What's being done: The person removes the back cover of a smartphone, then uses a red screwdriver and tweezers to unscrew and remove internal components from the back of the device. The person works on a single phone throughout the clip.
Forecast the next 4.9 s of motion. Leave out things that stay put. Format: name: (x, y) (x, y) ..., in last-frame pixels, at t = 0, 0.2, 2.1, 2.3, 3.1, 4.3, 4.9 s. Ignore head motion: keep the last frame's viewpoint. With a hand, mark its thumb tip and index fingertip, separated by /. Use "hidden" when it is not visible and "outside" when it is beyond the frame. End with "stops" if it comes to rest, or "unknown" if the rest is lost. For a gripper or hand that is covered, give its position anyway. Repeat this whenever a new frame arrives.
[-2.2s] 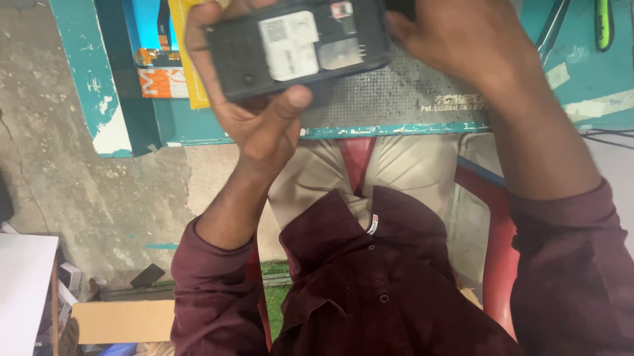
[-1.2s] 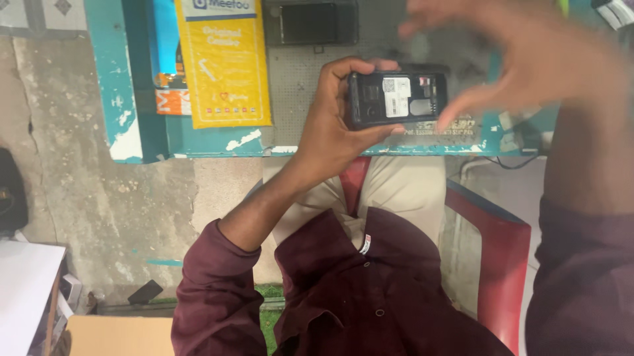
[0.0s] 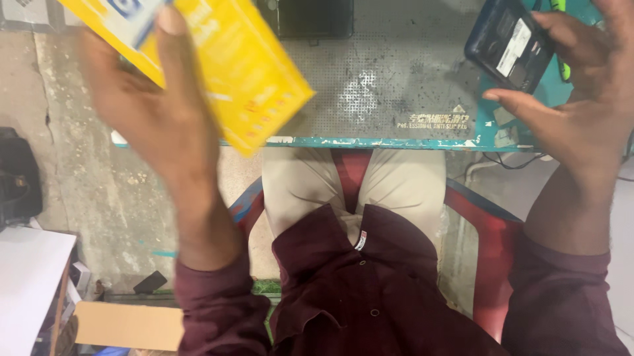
black phone without back cover: (510, 45) (484, 57) (400, 96) (403, 88) (400, 98) (390, 101) (386, 105)
yellow flat package: (213, 54) (343, 77) (396, 97) stops
red screwdriver: hidden hidden hidden hidden hidden (382, 56) (376, 74)
left hand: (189, 29)/(161, 18) (318, 82)/(296, 69) (382, 127)/(349, 70) (386, 123)/(351, 68) (371, 135)/(354, 75) (374, 141)/(351, 84) (373, 140)/(352, 84)
right hand: (487, 97)/(587, 14) (470, 112)/(567, 17) (578, 35)/(586, 24) unknown

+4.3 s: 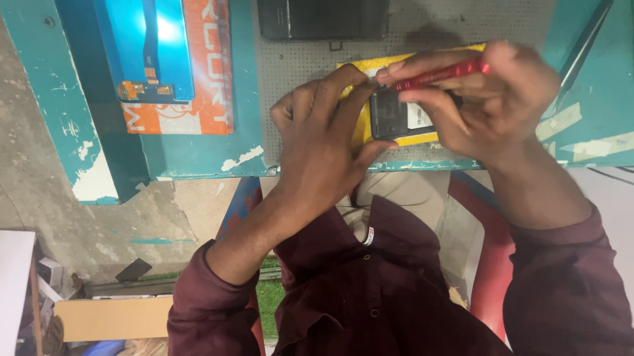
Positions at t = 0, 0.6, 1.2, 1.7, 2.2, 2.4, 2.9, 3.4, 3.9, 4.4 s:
red screwdriver: (438, 75) (421, 92) (407, 96) (400, 104) (404, 99) (401, 93) (400, 97) (409, 94) (411, 89) (406, 90)
right hand: (406, 91)/(487, 36) (397, 95)/(427, 59) (386, 106)/(414, 82) (404, 93)/(406, 103) (402, 83)/(413, 74) (388, 109)/(423, 81) (393, 96)/(409, 82) (390, 114)/(428, 89) (386, 97)/(419, 72) (386, 106)/(423, 77)

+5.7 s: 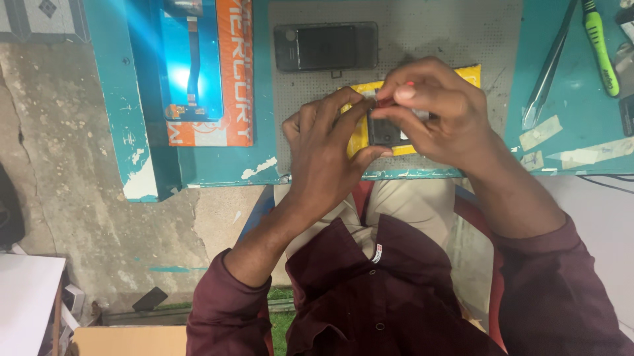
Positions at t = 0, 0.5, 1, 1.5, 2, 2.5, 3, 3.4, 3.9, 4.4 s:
black phone without back cover: (404, 125) (395, 127) (399, 123) (390, 129) (398, 121) (404, 115) (401, 119) (409, 118) stops
red screwdriver: (393, 96) (397, 98) (398, 94) (399, 98) (385, 97) (379, 88) (396, 87) (478, 56) (552, 47) (524, 68)
left hand: (390, 157)/(369, 104) (382, 157)/(365, 105) (378, 154)/(359, 99) (380, 153)/(357, 98) (382, 160)/(361, 97) (375, 155)/(360, 96) (376, 157)/(361, 99) (375, 156)/(357, 100) (375, 158)/(364, 98) (382, 155)/(376, 103)
right hand: (376, 112)/(398, 88) (380, 109)/(383, 92) (373, 108)/(384, 89) (368, 114)/(381, 97) (367, 106)/(382, 75) (367, 111)/(378, 81) (381, 100)/(407, 56) (443, 77)/(522, 27) (510, 70)/(597, 0) (466, 113)/(481, 81)

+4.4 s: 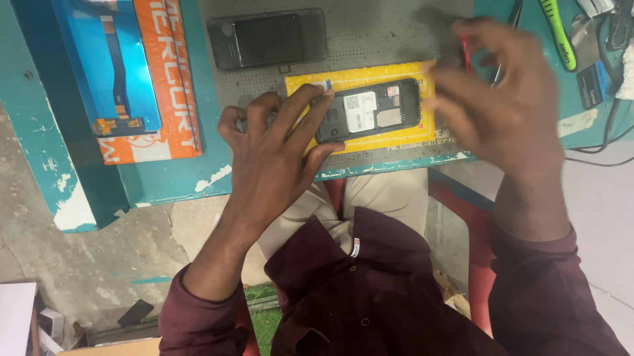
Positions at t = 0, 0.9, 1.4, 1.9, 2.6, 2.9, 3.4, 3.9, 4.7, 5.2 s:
red screwdriver: (467, 54) (480, 38) stops
metal tweezers: (513, 22) (513, 22) (513, 22) (513, 22) (513, 22) (541, 61) (512, 113) (422, 151) (358, 158) (414, 105)
right hand: (422, 102)/(433, 67) (401, 165)/(391, 106) (393, 152)/(403, 96) (394, 164)/(395, 100) (511, 62)/(531, 46) (545, 56)/(568, 18) (458, 89)/(495, 69) (418, 101)/(439, 91) (426, 96)/(436, 90) (453, 73)/(487, 59)

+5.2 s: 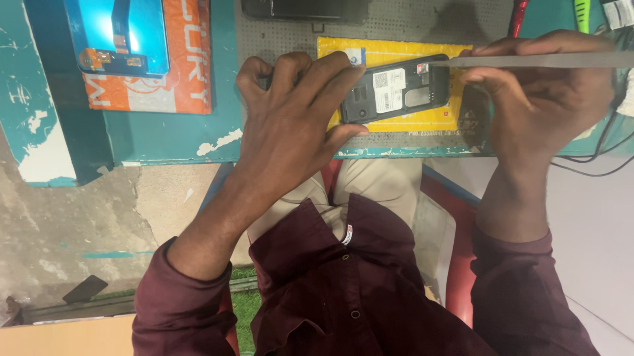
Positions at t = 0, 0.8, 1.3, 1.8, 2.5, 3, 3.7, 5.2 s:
metal tweezers: (535, 61) (533, 76) (529, 69) (527, 76) (524, 87) (526, 76) (526, 65) (579, 54)
left hand: (363, 141)/(355, 71) (363, 141)/(356, 70) (363, 141)/(357, 70) (364, 141)/(357, 70) (363, 141)/(356, 70) (363, 142)/(357, 69) (365, 141)/(354, 73) (390, 125)/(406, 71)
right hand: (484, 62)/(526, 51) (466, 69)/(504, 67) (472, 59)/(509, 60) (471, 67)/(506, 64) (469, 70)/(499, 73) (466, 67)/(501, 67) (479, 57)/(518, 59) (533, 43)/(565, 31)

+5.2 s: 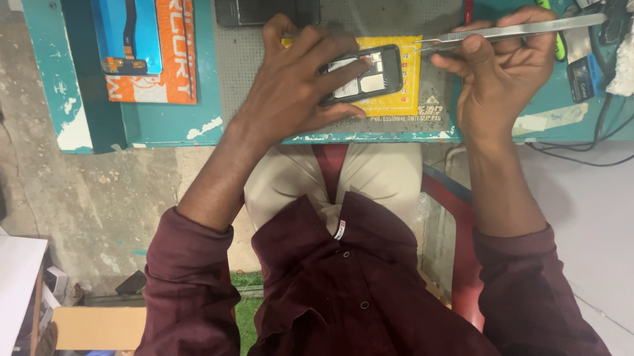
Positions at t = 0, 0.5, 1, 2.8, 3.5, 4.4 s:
red screwdriver: (469, 14) (469, 14) (469, 14) (469, 14) (469, 14) (412, 20)
metal tweezers: (510, 32) (516, 33) (513, 32) (537, 20) (490, 22) (490, 22)
small red and white SIM card: (366, 60) (366, 59) hidden (277, 9) stops
left hand: (355, 116)/(360, 65) (364, 107)/(363, 68) (352, 60)/(363, 58) outside (322, 127)/(304, 57) (326, 129)/(301, 67)
right hand: (473, 29)/(509, 16) (468, 29)/(504, 14) (467, 28)/(504, 17) (516, 32)/outside (474, 53)/(501, 40) (386, 43)/outside

